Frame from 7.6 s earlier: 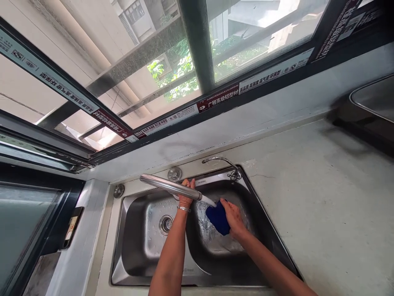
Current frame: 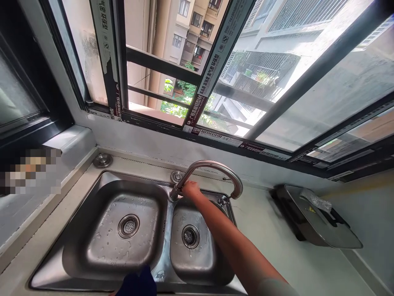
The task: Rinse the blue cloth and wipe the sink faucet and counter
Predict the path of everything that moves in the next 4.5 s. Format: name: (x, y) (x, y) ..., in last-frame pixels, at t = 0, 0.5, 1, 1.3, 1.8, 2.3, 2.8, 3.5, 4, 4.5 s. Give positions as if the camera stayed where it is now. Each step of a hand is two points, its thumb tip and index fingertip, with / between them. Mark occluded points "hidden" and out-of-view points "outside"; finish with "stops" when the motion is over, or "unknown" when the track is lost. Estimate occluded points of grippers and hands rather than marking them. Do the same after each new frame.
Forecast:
blue cloth: hidden hidden (197, 263) (228, 276) (250, 286) outside outside outside outside (312, 281)

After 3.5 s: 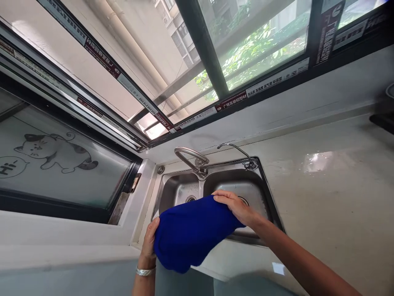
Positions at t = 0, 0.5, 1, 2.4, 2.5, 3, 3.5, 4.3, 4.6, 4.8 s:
blue cloth: (194, 231) (197, 229) (358, 235) (334, 205) (323, 215) (308, 216) (307, 208) (301, 209) (291, 202) (308, 226)
left hand: (160, 218)/(166, 217) (162, 219)/(168, 222) (305, 239)/(297, 218) (320, 233)/(301, 201) (316, 237)/(290, 204) (318, 246)/(291, 206) (305, 239)/(288, 208) (303, 232)/(280, 204) (297, 226)/(276, 202) (304, 237)/(279, 209)
right hand: (214, 198)/(213, 202) (238, 209)/(233, 207) (387, 186)/(391, 176) (299, 195)/(300, 194) (304, 207)/(305, 203) (293, 207)/(302, 201) (296, 182)/(301, 180) (277, 197)/(284, 198) (274, 182)/(277, 179) (282, 207)/(285, 208)

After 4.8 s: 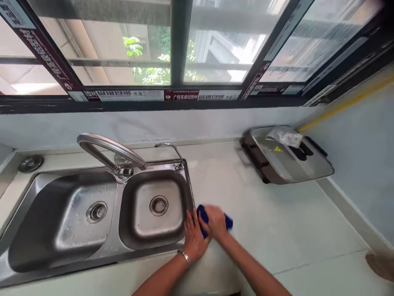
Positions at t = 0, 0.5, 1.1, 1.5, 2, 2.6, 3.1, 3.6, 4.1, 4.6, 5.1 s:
blue cloth: (212, 221) (215, 224) (212, 214) (211, 224) (207, 216) (214, 227) (216, 231) (206, 199) (220, 223) (218, 215) (210, 236)
right hand: (200, 209)/(201, 209) (200, 212)/(200, 211) (200, 198)/(200, 200) (203, 215)/(205, 212) (201, 213)/(202, 210) (203, 217)/(204, 216) (204, 214)/(206, 217) unknown

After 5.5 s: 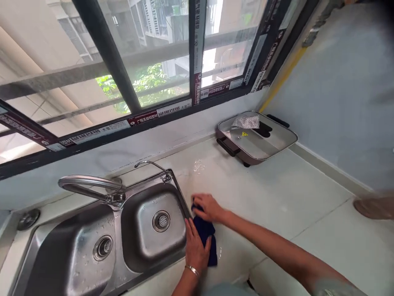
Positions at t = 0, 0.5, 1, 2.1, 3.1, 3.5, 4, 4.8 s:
blue cloth: (205, 232) (203, 231) (209, 220) (207, 236) (205, 226) (207, 223) (206, 226) (200, 225)
left hand: (206, 237)/(192, 220) (200, 232)/(192, 218) (198, 231)/(189, 216) (203, 234)/(196, 218) (206, 240)/(197, 221) (205, 241)/(199, 221) (208, 240)/(198, 221) (206, 237)/(195, 219)
right hand: (195, 211)/(195, 208) (186, 199)/(186, 193) (269, 190)/(284, 186) (199, 214)/(198, 206) (196, 207)/(198, 206) (193, 187)/(195, 185) (190, 197)/(192, 196) (198, 223)/(201, 221)

